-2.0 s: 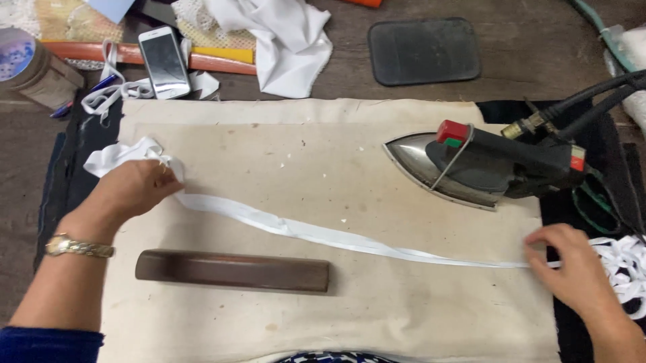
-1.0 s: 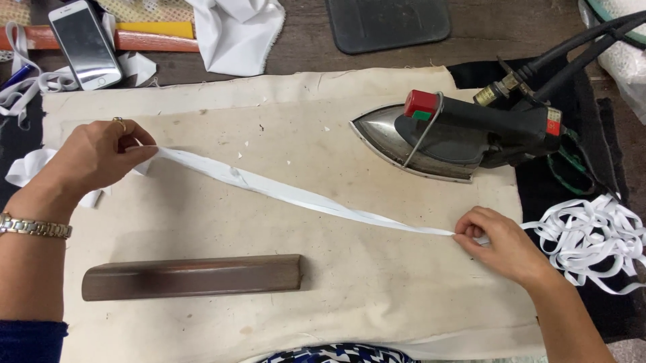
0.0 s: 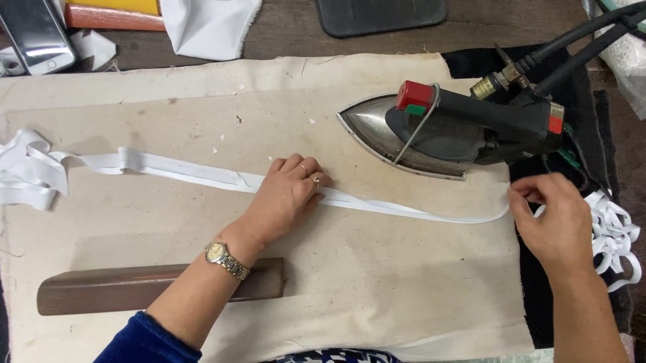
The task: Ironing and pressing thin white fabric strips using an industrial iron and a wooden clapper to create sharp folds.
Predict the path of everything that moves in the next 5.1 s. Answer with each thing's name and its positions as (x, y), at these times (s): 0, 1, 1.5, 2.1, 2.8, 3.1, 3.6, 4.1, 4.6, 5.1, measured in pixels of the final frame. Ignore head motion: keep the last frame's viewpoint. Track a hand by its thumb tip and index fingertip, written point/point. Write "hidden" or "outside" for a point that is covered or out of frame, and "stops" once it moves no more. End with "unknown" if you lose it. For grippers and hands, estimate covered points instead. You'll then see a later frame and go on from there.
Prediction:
industrial steam iron: (451, 129) (441, 146) (441, 155) (432, 153) (419, 151) (413, 151) (410, 151) (394, 149) (391, 148) (373, 146)
long white fabric strip: (318, 195) (319, 196) (319, 197) (313, 197) (302, 196) (295, 195) (289, 194) (282, 193) (275, 191) (265, 192)
left hand: (317, 191)/(324, 184) (316, 193)/(317, 197) (308, 193)/(318, 189) (305, 195)/(305, 193) (291, 194)/(291, 194) (283, 192)/(291, 186) (269, 192)/(275, 185) (258, 186)/(269, 178) (245, 186)/(253, 183) (231, 181)/(242, 171)
right hand: (516, 194)/(514, 191) (429, 152)/(449, 148) (429, 163)/(445, 156) (414, 162)/(434, 155) (402, 162)/(418, 151) (394, 161)/(412, 152) (391, 160)/(407, 153) (375, 159)/(392, 154) (367, 160)/(385, 155) (343, 160)/(364, 155)

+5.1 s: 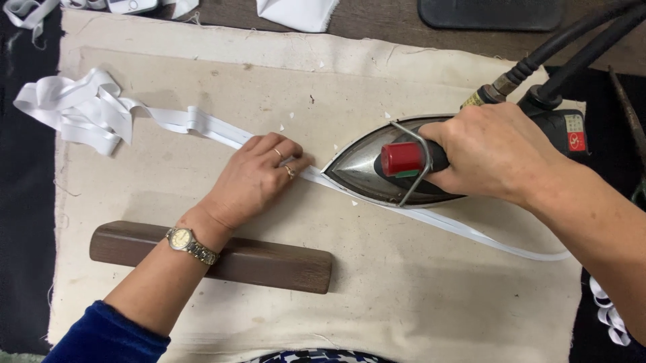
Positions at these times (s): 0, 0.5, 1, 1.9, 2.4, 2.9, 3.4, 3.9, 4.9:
industrial steam iron: (450, 156) (449, 156) (448, 155) (427, 146) (418, 140) (418, 139) (407, 132) (399, 128) (382, 122)
long white fabric strip: (328, 183) (322, 179) (323, 180) (315, 180) (309, 178) (307, 176) (305, 175) stops
left hand: (295, 164)/(309, 156) (288, 159)/(304, 154) (289, 162)/(296, 163) (284, 160)/(286, 159) (266, 154)/(283, 145) (265, 153)/(272, 152) (265, 153)/(272, 151) (249, 148)/(259, 144) (235, 143)/(244, 140)
right hand: (425, 167)/(451, 167) (427, 167)/(444, 164) (428, 166)/(446, 164) (403, 158)/(426, 156) (396, 153)/(418, 146) (400, 153)/(414, 143) (384, 146)/(404, 139) (381, 142)/(397, 133) (358, 137)/(373, 121)

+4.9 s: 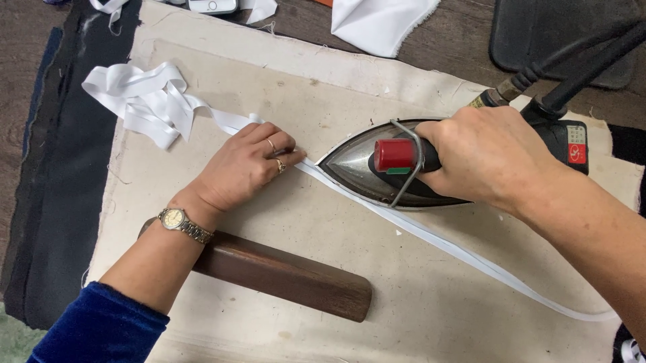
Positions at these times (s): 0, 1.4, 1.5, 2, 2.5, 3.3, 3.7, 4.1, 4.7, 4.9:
industrial steam iron: (448, 159) (443, 159) (447, 161) (452, 164) (479, 172) (555, 204) (589, 222) (622, 222) (619, 218) (624, 213)
dark wooden clapper: (254, 269) (215, 216) (198, 183) (200, 148) (229, 149) (298, 173) (334, 183) (362, 192) (421, 222) (387, 259)
long white fabric strip: (348, 195) (363, 202) stops
left hand: (293, 156)/(302, 154) (199, 228)/(234, 192) (193, 198)/(215, 162) (214, 173)/(224, 128) (232, 168)/(263, 131) (302, 196)/(340, 162) (347, 209)/(382, 179) (379, 223)/(412, 193) (429, 251)/(464, 229) (386, 285)/(428, 261)
right hand: (420, 170)/(437, 156) (430, 159)/(441, 163) (434, 162)/(446, 165) (438, 167)/(451, 165) (464, 180)/(474, 173) (551, 221)/(569, 222) (588, 240)/(591, 237) (613, 214)/(643, 228) (621, 213)/(628, 208) (622, 210)/(640, 176)

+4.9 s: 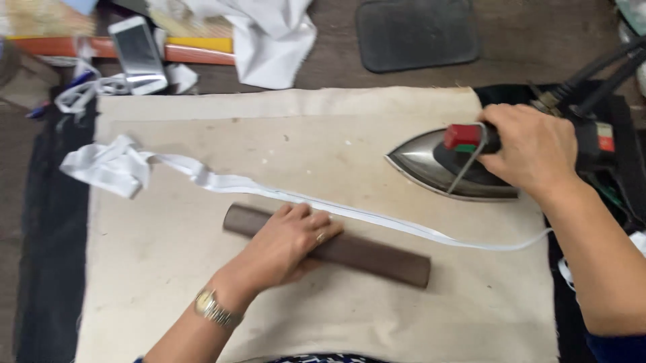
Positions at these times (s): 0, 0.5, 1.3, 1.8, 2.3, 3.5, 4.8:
industrial steam iron: (500, 154) (499, 158) (499, 158) (499, 158) (499, 158) (499, 158) (465, 161)
dark wooden clapper: (327, 245) (223, 281) stops
long white fabric strip: (333, 209) (333, 209) (344, 215) (348, 226) (332, 197) (360, 199) (347, 197)
left hand: (315, 261)/(340, 230) (206, 234)/(212, 217) (190, 175)/(195, 166) (230, 199)/(227, 185) (187, 157)/(179, 152) (341, 200)/(338, 198) (332, 193)/(339, 192)
right hand: (484, 150)/(482, 121) (483, 196)/(480, 193) (538, 260)/(537, 249) (634, 286)/(641, 271) (421, 236)/(415, 231) (393, 220)/(381, 203) (452, 161)/(463, 159)

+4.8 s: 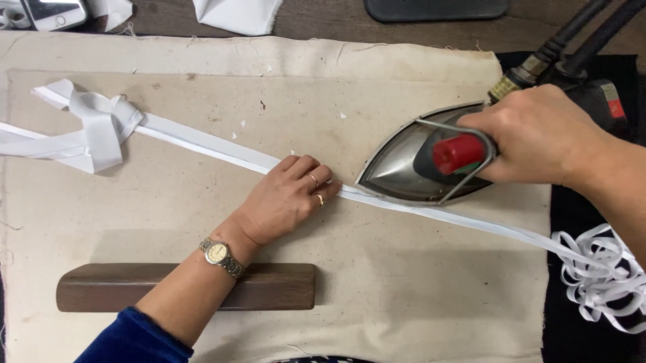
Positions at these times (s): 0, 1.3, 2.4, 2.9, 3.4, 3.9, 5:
industrial steam iron: (485, 149) (457, 147) (437, 143) (428, 140) (417, 136) (415, 133) (395, 125)
long white fabric strip: (345, 192) (325, 190) (311, 186) (305, 184) (301, 184) (297, 183) (290, 181)
left hand: (326, 184)/(334, 183) (307, 182)/(313, 181) (292, 174)/(300, 173) (283, 176)/(292, 169) (271, 173)/(278, 167) (260, 171)/(267, 166) (232, 161)/(241, 154)
right hand: (475, 152)/(489, 151) (441, 158)/(454, 155) (414, 153)/(432, 150) (403, 151)/(421, 147) (394, 146)/(410, 144) (392, 146)/(402, 144) (378, 137)/(378, 135)

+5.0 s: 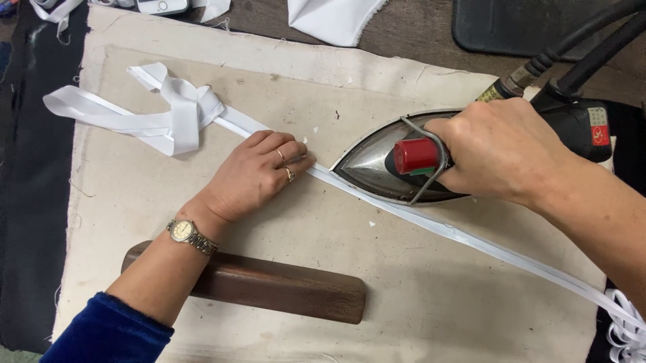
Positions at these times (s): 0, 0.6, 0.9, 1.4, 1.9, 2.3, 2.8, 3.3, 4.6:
industrial steam iron: (466, 152) (443, 137) (444, 137) (444, 136) (422, 124) (422, 125) (408, 117) (400, 111) (378, 104)
long white fabric strip: (355, 192) (352, 190) (352, 191) (352, 189) (351, 188) (350, 187) (348, 187) (346, 186) (343, 184)
left hand: (302, 163)/(312, 158) (289, 155)/(305, 148) (278, 153)/(291, 147) (281, 152)/(290, 149) (278, 151)/(290, 144) (259, 144)/(273, 136) (260, 143)/(274, 135) (249, 140)/(263, 128) (232, 130)/(240, 123)
right hand: (455, 163)/(456, 161) (432, 149)/(433, 146) (430, 150)/(430, 143) (432, 147)/(432, 145) (407, 136)/(412, 133) (407, 137)/(406, 134) (390, 125)/(395, 125) (381, 121)/(383, 121) (364, 111)/(368, 112)

